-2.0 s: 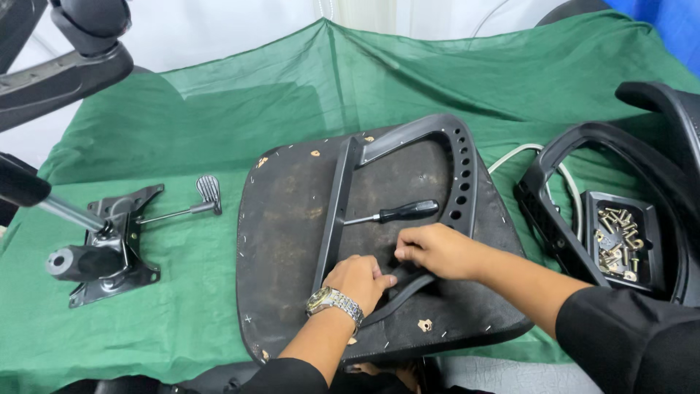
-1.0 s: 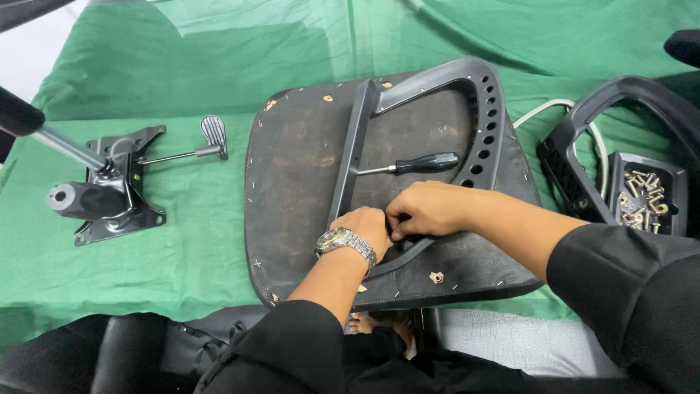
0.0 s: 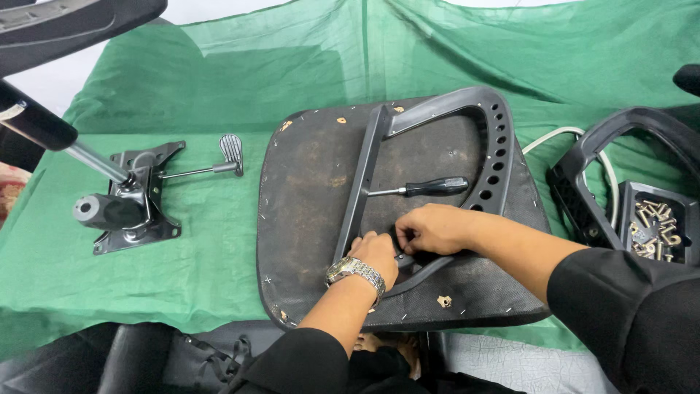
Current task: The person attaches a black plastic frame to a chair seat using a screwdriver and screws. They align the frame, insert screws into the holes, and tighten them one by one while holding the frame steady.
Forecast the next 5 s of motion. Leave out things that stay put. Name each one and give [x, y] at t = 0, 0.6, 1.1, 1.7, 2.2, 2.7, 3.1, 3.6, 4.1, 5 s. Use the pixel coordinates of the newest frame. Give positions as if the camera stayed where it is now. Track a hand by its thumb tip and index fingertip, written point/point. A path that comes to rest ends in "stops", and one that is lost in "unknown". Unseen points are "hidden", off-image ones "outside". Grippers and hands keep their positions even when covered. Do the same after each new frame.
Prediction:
black-handled screwdriver: [422, 188] [422, 188] [419, 186] [419, 215] [402, 239] [402, 247] [398, 246] [397, 235] [400, 231] [395, 246]
right hand: [402, 253]/[408, 247] [406, 235]/[405, 228] [437, 198]/[428, 174] [408, 195]/[416, 178] [388, 233]/[396, 218] [399, 263]/[397, 242] [413, 265]/[391, 243] [392, 256]/[396, 211] [396, 242]/[396, 198] [390, 263]/[368, 241]

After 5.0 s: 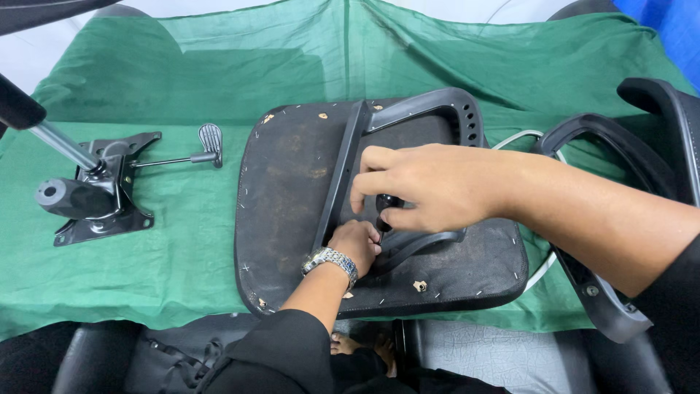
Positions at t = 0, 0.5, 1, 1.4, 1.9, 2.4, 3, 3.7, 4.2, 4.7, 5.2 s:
right hand: [382, 227]/[361, 209] [402, 224]/[379, 195] [375, 206]/[367, 193] [401, 222]/[380, 215] [394, 224]/[387, 203] [385, 211]/[371, 202] [398, 222]/[387, 196] [403, 220]/[393, 203] [399, 230]/[385, 215] [397, 232]/[381, 218] [394, 230]/[378, 210]

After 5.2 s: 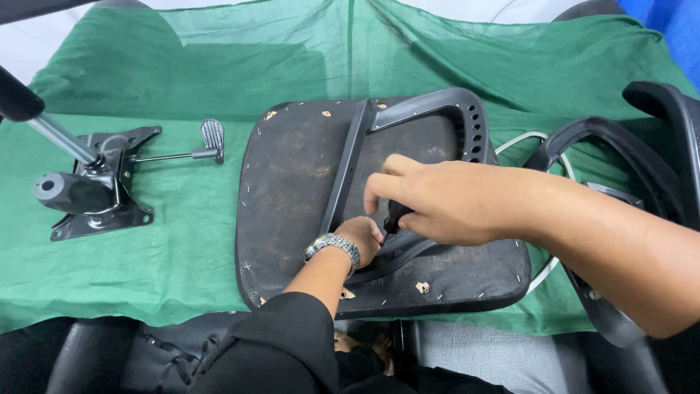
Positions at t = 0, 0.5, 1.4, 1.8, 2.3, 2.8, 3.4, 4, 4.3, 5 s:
black-handled screwdriver: [394, 219] [396, 218] hidden hidden hidden hidden [418, 153] [403, 183] [400, 185] [412, 188]
black plastic armrest frame with holes: [347, 173] [348, 172] [345, 173] [346, 173] [348, 174] [348, 173] [345, 175] [354, 177] [366, 180] [371, 163]
left hand: [375, 245]/[380, 244] [377, 246]/[381, 244] [385, 238]/[389, 237] [377, 244]/[379, 243] [382, 245]/[384, 243] [381, 242]/[381, 243] [406, 246]/[380, 251] [421, 272]/[391, 243] [453, 255]/[414, 233] [437, 220]/[413, 217]
right hand: [397, 234]/[381, 212] [406, 232]/[387, 207] [383, 249]/[366, 234] [392, 250]/[366, 230] [378, 237]/[387, 210] [386, 233]/[370, 211] [424, 134]/[436, 131] [433, 192]/[417, 172] [429, 186]/[406, 167] [608, 232]/[605, 237]

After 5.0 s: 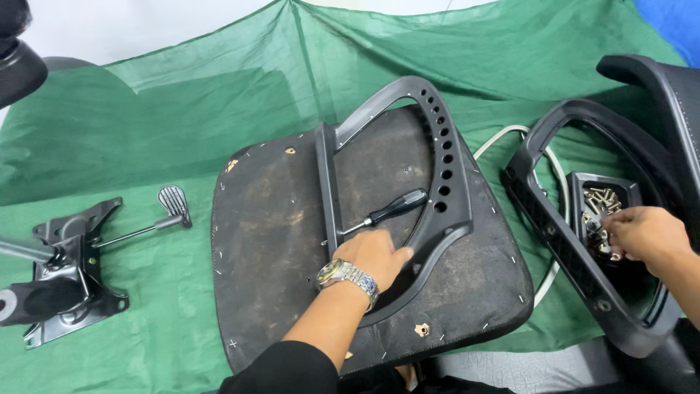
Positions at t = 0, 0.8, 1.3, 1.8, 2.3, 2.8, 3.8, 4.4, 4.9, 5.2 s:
black-handled screwdriver: [385, 212] [385, 212] [385, 212] [385, 212] [385, 212] [385, 212] [385, 212] [374, 219] [368, 208] [402, 188]
black plastic armrest frame with holes: [330, 202] [327, 203] [323, 219] [326, 221] [323, 221] [318, 216] [319, 216] [319, 212] [319, 219] [318, 219]
left hand: [410, 256]/[386, 252] [374, 288]/[364, 277] [325, 276]/[322, 277] [337, 286]/[332, 281] [338, 284]/[333, 280] [340, 272]/[329, 267] [332, 264]/[333, 279] [337, 287]/[334, 263] [339, 300]/[326, 267] [335, 297]/[323, 266]
right hand: [601, 219]/[599, 223] [587, 175]/[588, 180] [363, 280]/[363, 270] [357, 301]/[359, 296] [350, 289]/[353, 276] [351, 275]/[355, 265] [342, 296]/[346, 289] [386, 234]/[369, 210] [383, 222]/[375, 203] [386, 195]/[398, 173]

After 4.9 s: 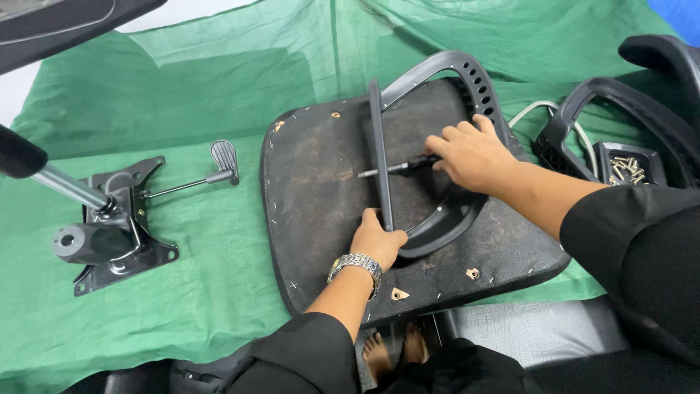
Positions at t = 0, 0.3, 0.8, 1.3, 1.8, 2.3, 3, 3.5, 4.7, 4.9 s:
black-handled screwdriver: [413, 165] [465, 132] [456, 201] [438, 207] [436, 209] [431, 210] [423, 219] [417, 215] [410, 229] [408, 231]
left hand: [402, 237]/[380, 213] [398, 235]/[379, 212] [399, 220]/[387, 215] [398, 220]/[387, 217] [399, 222]/[388, 219] [399, 222]/[387, 218] [398, 201]/[393, 221] stops
right hand: [439, 169]/[433, 151] [469, 123]/[481, 104] [461, 201]/[477, 181] [434, 214]/[445, 192] [432, 213]/[442, 192] [426, 218]/[437, 197] [427, 235]/[405, 219] [410, 230]/[416, 214] [399, 239]/[410, 217] [426, 257]/[394, 219]

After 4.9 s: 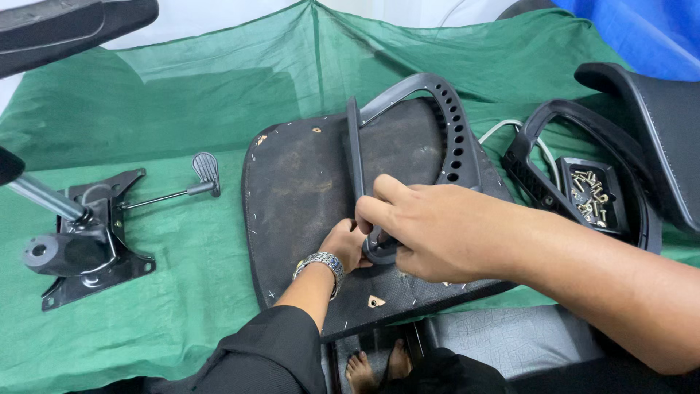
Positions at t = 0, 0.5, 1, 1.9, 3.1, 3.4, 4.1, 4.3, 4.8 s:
black-handled screwdriver: [383, 236] [385, 218] [388, 225] [382, 229] hidden hidden hidden hidden hidden
right hand: [397, 257]/[367, 223] [375, 218]/[396, 203] [400, 235]/[399, 219] [382, 229]/[394, 214] [384, 252]/[377, 226] [382, 252]/[374, 234] [398, 251]/[367, 237] [392, 250]/[378, 228] [392, 255]/[376, 233]

